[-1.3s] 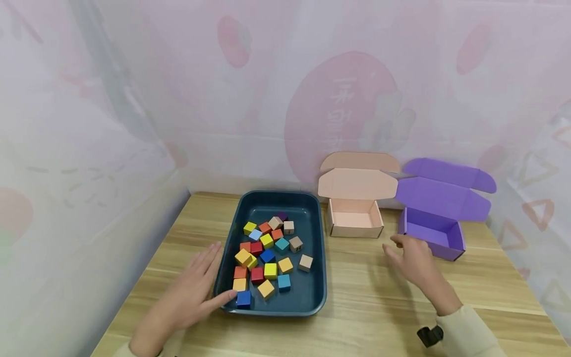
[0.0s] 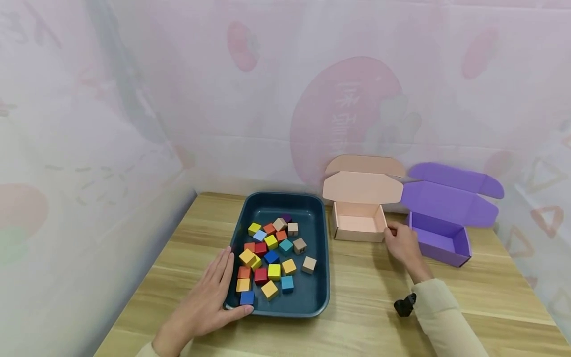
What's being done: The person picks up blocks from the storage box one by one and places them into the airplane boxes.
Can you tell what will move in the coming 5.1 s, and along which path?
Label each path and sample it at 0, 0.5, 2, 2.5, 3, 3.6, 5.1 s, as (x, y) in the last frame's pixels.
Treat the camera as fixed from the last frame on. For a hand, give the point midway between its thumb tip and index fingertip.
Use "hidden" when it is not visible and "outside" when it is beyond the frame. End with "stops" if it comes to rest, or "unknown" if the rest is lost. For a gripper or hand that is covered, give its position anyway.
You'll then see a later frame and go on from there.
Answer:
peach cardboard box: (360, 207) (361, 214) (357, 236) (357, 241) stops
right hand: (377, 226) (378, 232) (377, 260) (380, 266) (381, 259) (341, 249) (280, 264)

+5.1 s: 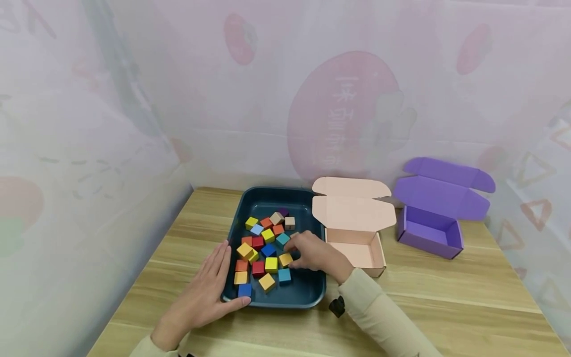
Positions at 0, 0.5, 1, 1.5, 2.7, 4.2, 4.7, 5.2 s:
yellow-orange block: (285, 260) (286, 259) (297, 249) (330, 240) (334, 251) (330, 240) stops
right hand: (278, 258) (278, 258) (289, 247) (324, 241) (328, 252) (325, 242) (326, 242) (317, 235)

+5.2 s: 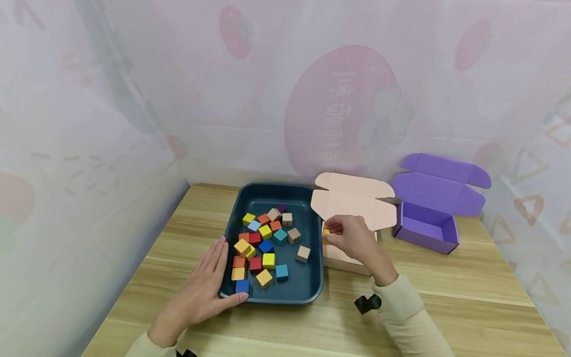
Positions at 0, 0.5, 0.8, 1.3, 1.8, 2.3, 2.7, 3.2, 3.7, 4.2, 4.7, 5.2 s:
cyan-blue block: (282, 272) (282, 272) (282, 272) (282, 272) (285, 268) (312, 244) (332, 236) (332, 246) (329, 247) stops
right hand: (315, 232) (288, 257) (280, 267) (276, 271) (280, 268) (308, 246) (329, 238) (328, 248) (325, 248) (323, 248) (324, 246) (309, 240)

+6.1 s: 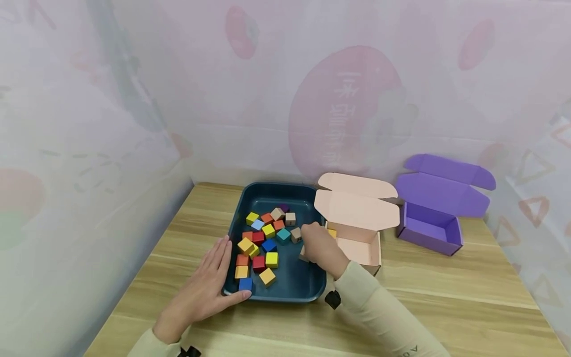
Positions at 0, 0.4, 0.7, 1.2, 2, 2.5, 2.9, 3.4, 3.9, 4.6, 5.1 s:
pale wooden block: (303, 254) (303, 253) (303, 251) (321, 241) (337, 249) (334, 254) (335, 254) (331, 253) stops
right hand: (294, 246) (294, 248) (296, 252) (318, 240) (332, 250) (331, 254) (334, 257) (329, 256) (327, 248) (293, 226) (289, 234)

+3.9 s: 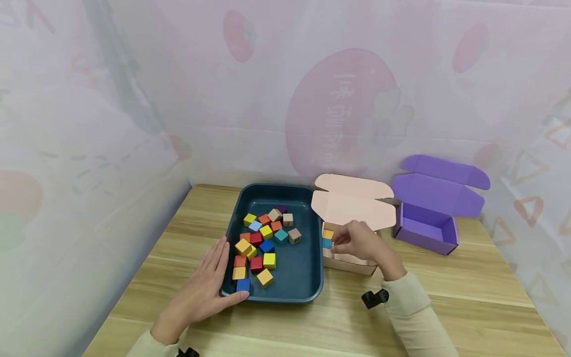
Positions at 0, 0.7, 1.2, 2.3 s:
right hand: (324, 248) (290, 226) (287, 235) unknown

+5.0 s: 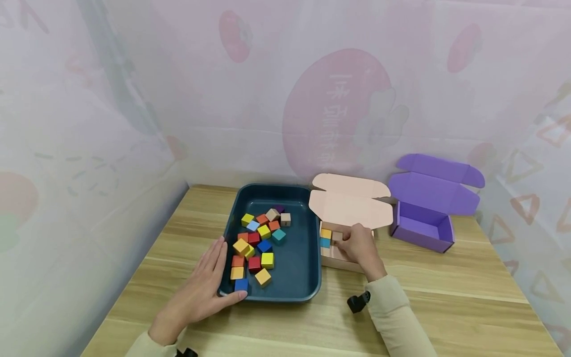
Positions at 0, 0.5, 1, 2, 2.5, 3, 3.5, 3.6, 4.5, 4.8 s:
teal block: (278, 236) (278, 236) (278, 236) (278, 236) (278, 235) (280, 233) (295, 229) (298, 229) (339, 241) (339, 247)
right hand: (333, 244) (331, 244) (313, 225) (276, 236) (273, 238) (278, 237) (289, 234) (293, 233) (333, 247) (335, 253)

